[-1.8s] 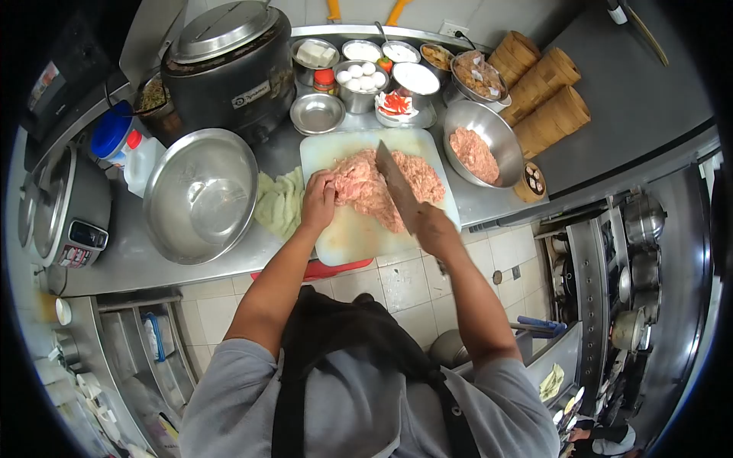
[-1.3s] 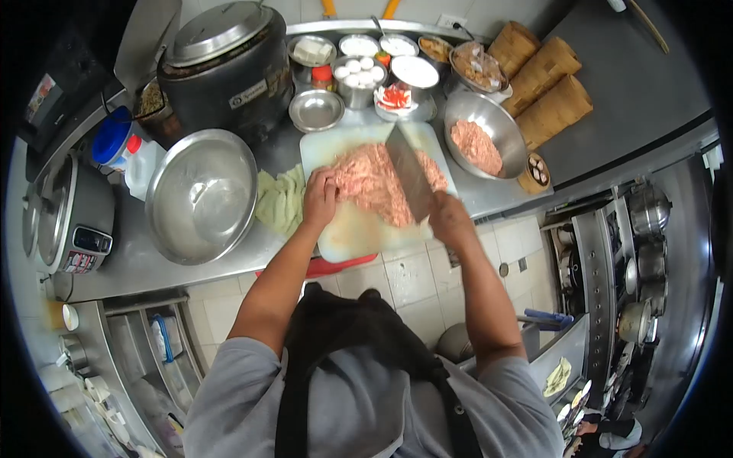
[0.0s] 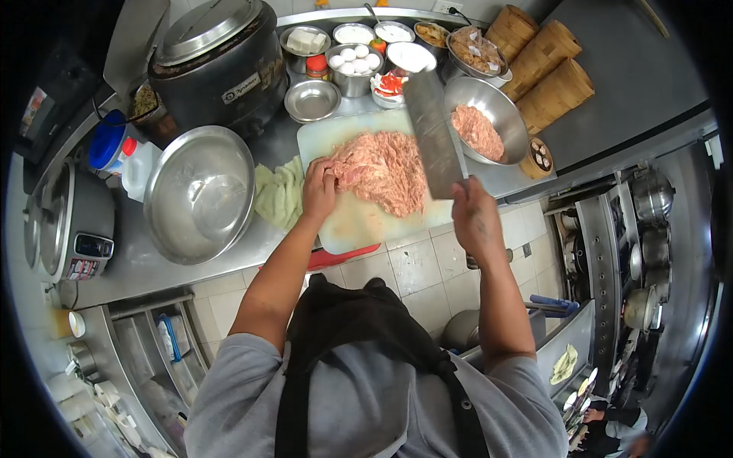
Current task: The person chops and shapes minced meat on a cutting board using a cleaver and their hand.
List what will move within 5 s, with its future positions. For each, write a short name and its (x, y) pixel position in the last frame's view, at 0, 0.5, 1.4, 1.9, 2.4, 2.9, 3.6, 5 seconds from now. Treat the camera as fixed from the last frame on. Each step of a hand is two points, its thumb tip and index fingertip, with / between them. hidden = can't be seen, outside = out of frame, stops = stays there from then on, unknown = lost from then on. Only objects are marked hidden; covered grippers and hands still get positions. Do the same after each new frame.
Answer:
steel cleaver: (434, 135) (465, 128) (453, 153) (437, 175) (410, 171) (401, 192) (432, 132) (391, 156)
right hand: (457, 188)/(461, 195) (471, 200)/(474, 204) (451, 218)/(458, 218) (442, 239)/(449, 241) (420, 223)/(427, 222) (422, 220)/(425, 222) (429, 194)/(436, 195) (407, 188)/(412, 184)

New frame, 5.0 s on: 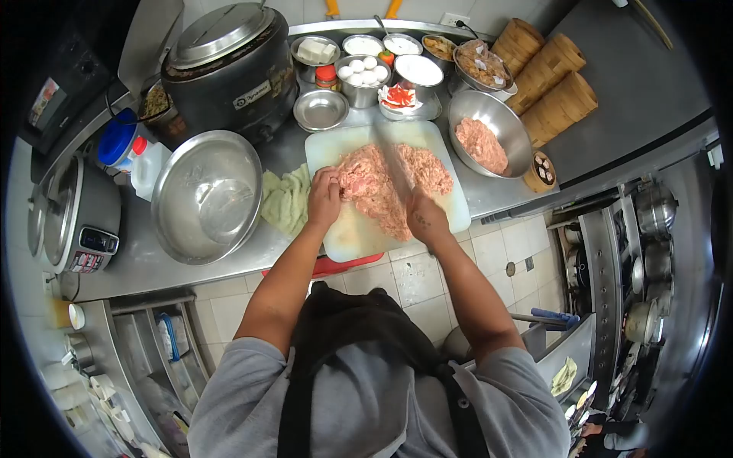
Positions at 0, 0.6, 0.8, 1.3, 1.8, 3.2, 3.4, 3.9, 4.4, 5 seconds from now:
steel cleaver: (396, 167) (417, 151) (419, 135) (477, 187) (466, 189) (427, 161) (460, 158) (403, 205) (411, 209) (425, 138)
large pile of minced meat: (384, 183) (384, 183) (384, 183) (384, 183) (384, 183) (397, 173) (392, 172) (381, 181) stops
left hand: (334, 181)/(337, 176) (333, 180)/(336, 176) (334, 181)/(336, 174) (365, 237)/(361, 218) (358, 230)/(358, 213) (353, 152)/(354, 150) (330, 163)/(334, 159) (329, 168)/(333, 164) (331, 171)/(336, 169) (327, 172)/(333, 172)
right hand: (410, 199)/(416, 195) (444, 189)/(445, 193) (427, 191)/(431, 195) (479, 228)/(473, 233) (468, 219)/(461, 224) (468, 162)/(481, 158) (491, 186)/(503, 191) (424, 236)/(427, 235) (433, 234)/(438, 234) (440, 203)/(444, 212)

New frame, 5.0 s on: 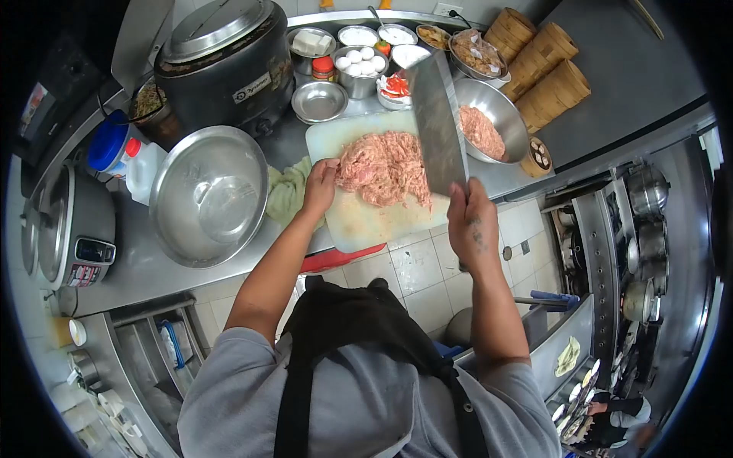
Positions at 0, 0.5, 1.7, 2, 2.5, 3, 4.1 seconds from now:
steel cleaver: (438, 126) (445, 89) (406, 151) (393, 173) (399, 166) (420, 164) (430, 181)
left hand: (332, 163)/(337, 163) (332, 172)/(336, 167) (334, 181)/(336, 176) (339, 188)/(337, 180) (340, 179)/(338, 168) (335, 184)/(334, 175) (335, 183)/(335, 174)
right hand: (455, 189)/(458, 198) (452, 161)/(455, 166) (432, 185)/(435, 191) (413, 202)/(417, 202) (420, 184)/(426, 189) (449, 211)/(454, 213) (435, 232)/(443, 228)

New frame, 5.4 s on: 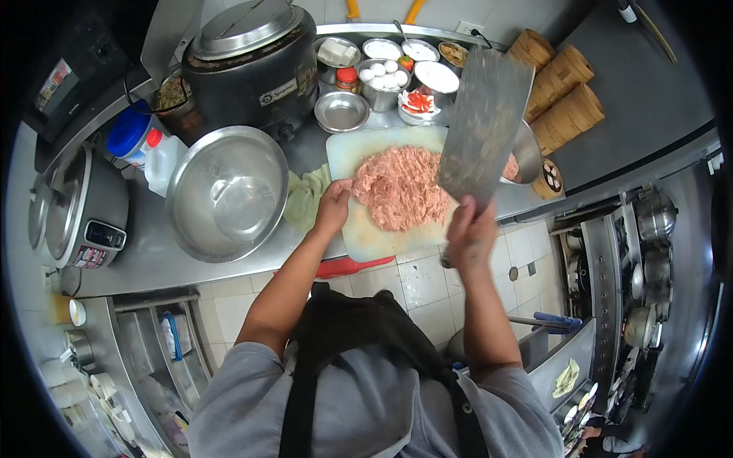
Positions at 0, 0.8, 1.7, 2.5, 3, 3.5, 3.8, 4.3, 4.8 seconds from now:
steel cleaver: (483, 128) (483, 179) (447, 160) (437, 140) (437, 140) (437, 140) (437, 140) (444, 166) (443, 164)
left hand: (347, 188)/(350, 182) (343, 193)/(346, 185) (325, 213)/(321, 203) (287, 252)/(282, 242) (246, 280)/(243, 272) (249, 263)/(247, 258) (270, 255)/(269, 250) (361, 209)/(362, 200) (361, 198)/(361, 191)
right hand: (461, 200)/(459, 207) (492, 228)/(492, 238) (448, 200)/(447, 196) (377, 102)/(379, 105) (371, 107)/(369, 106) (426, 52)/(425, 50) (426, 174)/(420, 167) (462, 217)/(469, 214) (457, 193)/(461, 200)

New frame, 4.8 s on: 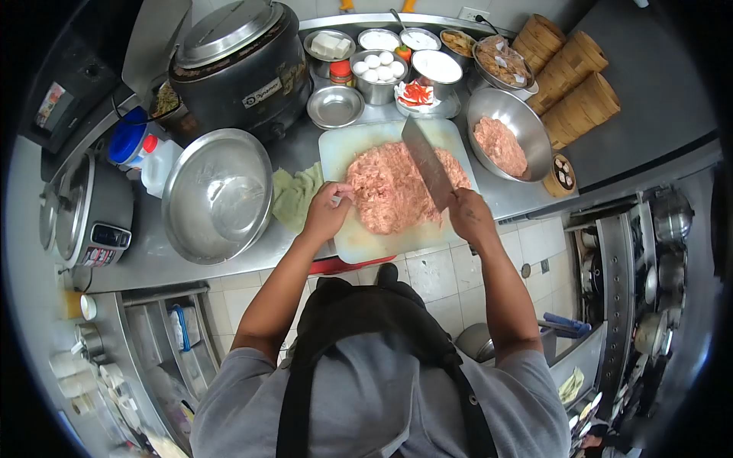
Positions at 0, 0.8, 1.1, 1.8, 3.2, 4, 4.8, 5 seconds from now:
steel cleaver: (427, 164) (416, 135) (389, 174) (377, 182) (386, 219) (400, 232) (413, 124) (385, 196)
left hand: (349, 198)/(350, 190) (315, 226)/(319, 221) (278, 251)/(282, 245) (294, 252)/(294, 243) (349, 228)/(345, 213) (347, 222)/(345, 204) (342, 221)/(336, 202) (342, 217)/(336, 200)
right hand: (450, 193)/(456, 201) (432, 200)/(441, 199) (438, 215)/(446, 216) (411, 208)/(418, 208) (425, 240)/(433, 242) (429, 255)/(436, 254) (426, 186)/(432, 186) (421, 215)/(425, 215)

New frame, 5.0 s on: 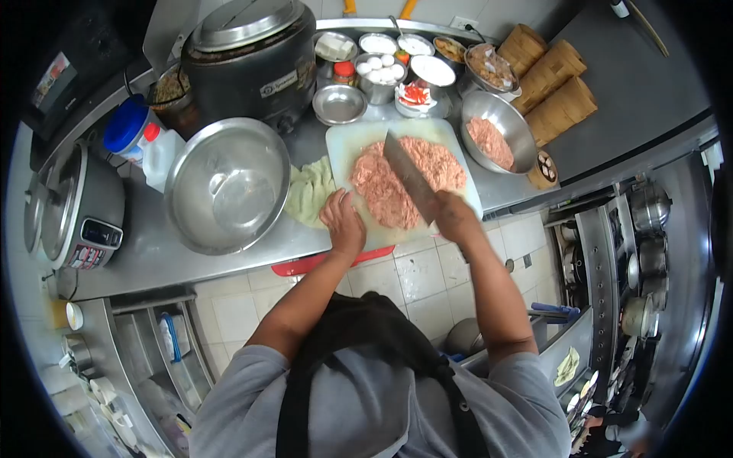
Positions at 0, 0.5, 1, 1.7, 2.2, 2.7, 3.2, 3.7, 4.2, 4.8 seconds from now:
steel cleaver: (411, 177) (416, 170) (422, 142) (394, 166) (415, 213) (434, 217) (440, 197) (458, 170) (464, 175) (407, 218)
right hand: (433, 200)/(435, 201) (442, 198)/(445, 195) (453, 178)/(455, 182) (415, 193)/(420, 191) (434, 245)/(439, 250) (453, 244)/(459, 244) (458, 246)/(461, 249) (469, 231)/(469, 234) (462, 239)/(467, 240) (425, 252)/(431, 252)

